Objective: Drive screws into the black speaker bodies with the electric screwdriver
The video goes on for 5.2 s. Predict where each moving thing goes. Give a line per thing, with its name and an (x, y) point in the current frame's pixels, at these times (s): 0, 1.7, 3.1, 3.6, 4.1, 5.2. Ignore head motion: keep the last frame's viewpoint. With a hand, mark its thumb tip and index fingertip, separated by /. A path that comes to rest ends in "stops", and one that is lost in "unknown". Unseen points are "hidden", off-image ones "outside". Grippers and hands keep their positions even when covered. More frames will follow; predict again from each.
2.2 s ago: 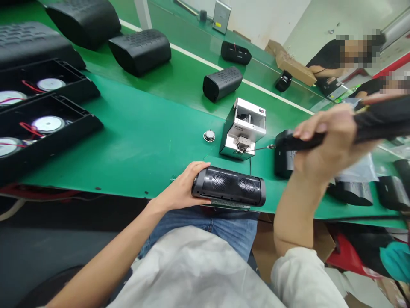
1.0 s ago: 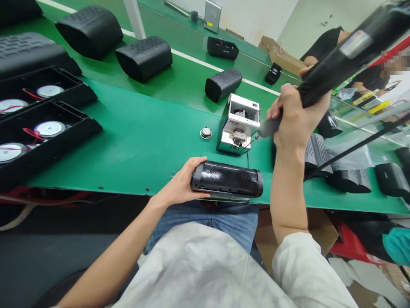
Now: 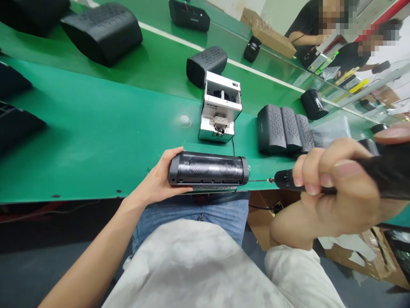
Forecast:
black electric screwdriver: (359, 175) (283, 180) (266, 169) (262, 165) (272, 174) (345, 89)
black speaker body: (209, 170) (270, 83) (273, 90) stops
black speaker body: (207, 65) hidden hidden hidden (156, 124) (214, 174)
left hand: (191, 188)/(183, 150) (243, 73)/(229, 87) unknown
right hand: (318, 157)/(374, 148) (292, 175)/(286, 169) (274, 162)/(264, 160) (273, 151)/(265, 149) (276, 161)/(272, 163) (346, 55)/(371, 55)

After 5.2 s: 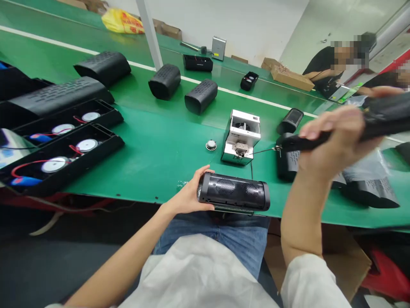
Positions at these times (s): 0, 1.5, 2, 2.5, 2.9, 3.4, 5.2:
black electric screwdriver: (352, 127) (232, 93) (259, 92) (283, 90) (301, 89) (291, 89) (304, 86)
right hand: (348, 104)/(371, 103) (207, 99)/(222, 84) unknown

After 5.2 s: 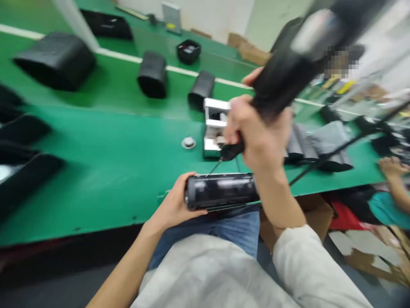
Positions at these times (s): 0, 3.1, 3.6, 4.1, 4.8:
black electric screwdriver: (288, 73) hidden hidden (291, 129) (269, 76)
black speaker body: (223, 191) (217, 197) (222, 193) stops
left hand: (204, 211)/(194, 178) (201, 223)/(193, 177) (207, 172)/(208, 178) (215, 129)/(216, 131) (206, 222)/(193, 174)

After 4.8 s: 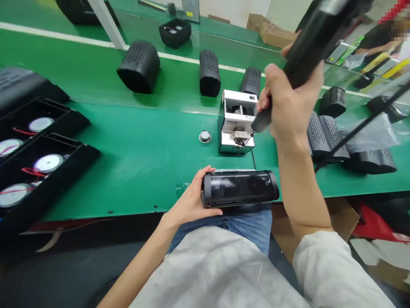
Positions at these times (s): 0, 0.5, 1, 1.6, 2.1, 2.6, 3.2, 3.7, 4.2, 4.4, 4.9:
black electric screwdriver: (307, 53) (271, 107) (266, 128) (261, 120) (353, 47) (322, 41) (334, 77) (334, 92) (308, 118) (323, 116) (336, 36)
black speaker body: (240, 188) (238, 190) (233, 191) (229, 192) (236, 189) (236, 187) (236, 187) (231, 189) (232, 186) (233, 185) (235, 187)
left hand: (222, 215)/(210, 167) (222, 214)/(211, 170) (221, 210)/(213, 173) (218, 206)/(211, 172) (219, 206)/(209, 171) (217, 206)/(208, 170) (218, 204)/(211, 171) (214, 200)/(207, 170) unknown
right hand: (257, 54)/(280, 56) (249, 82)/(271, 55) (213, 142)/(233, 129) (201, 143)/(225, 133) (303, 39)/(337, 41) (269, 50)/(290, 53) (300, 72)/(323, 57) (280, 107)/(298, 101) (273, 123)/(285, 128) (278, 125)/(290, 122) (283, 51)/(296, 57)

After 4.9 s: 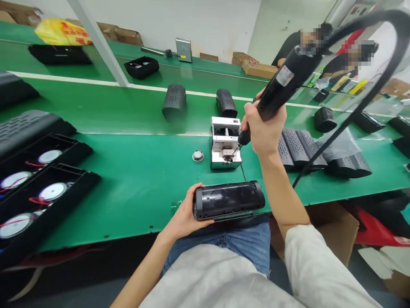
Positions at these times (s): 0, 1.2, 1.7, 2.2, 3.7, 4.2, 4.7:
black electric screwdriver: (279, 90) (310, 120) (306, 141) (302, 134) hidden (213, 219) (225, 211)
left hand: (211, 218)/(202, 185) (212, 218)/(204, 187) (210, 217)/(202, 187) (213, 217)/(204, 185) (223, 220)/(207, 182) unknown
right hand: (247, 99)/(259, 99) (271, 134)/(286, 128) (273, 145)/(284, 142) (278, 140)/(290, 132) unknown

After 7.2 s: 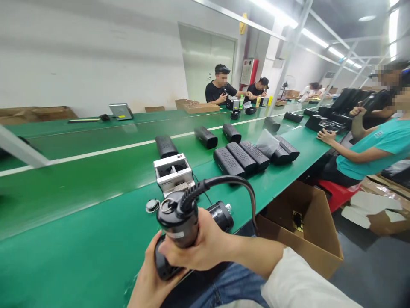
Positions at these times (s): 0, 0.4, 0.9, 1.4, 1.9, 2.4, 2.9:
black electric screwdriver: (179, 224) (201, 163) (173, 133) (171, 133) (196, 154) (220, 208) (223, 200)
black speaker body: (202, 233) (203, 235) (203, 233) (203, 233) (203, 230) (203, 231) (195, 240)
left hand: (181, 263)/(164, 232) (188, 265)/(166, 232) (190, 268)/(166, 231) (191, 266)/(166, 230) (193, 264)/(167, 229) (194, 265)/(165, 229) (182, 266)/(164, 237)
right hand: (132, 283)/(162, 230) (162, 209)/(170, 175) (150, 146)/(168, 139) (155, 145)/(168, 141) (177, 154)/(182, 148) (204, 196)/(205, 193) (191, 224)/(200, 215)

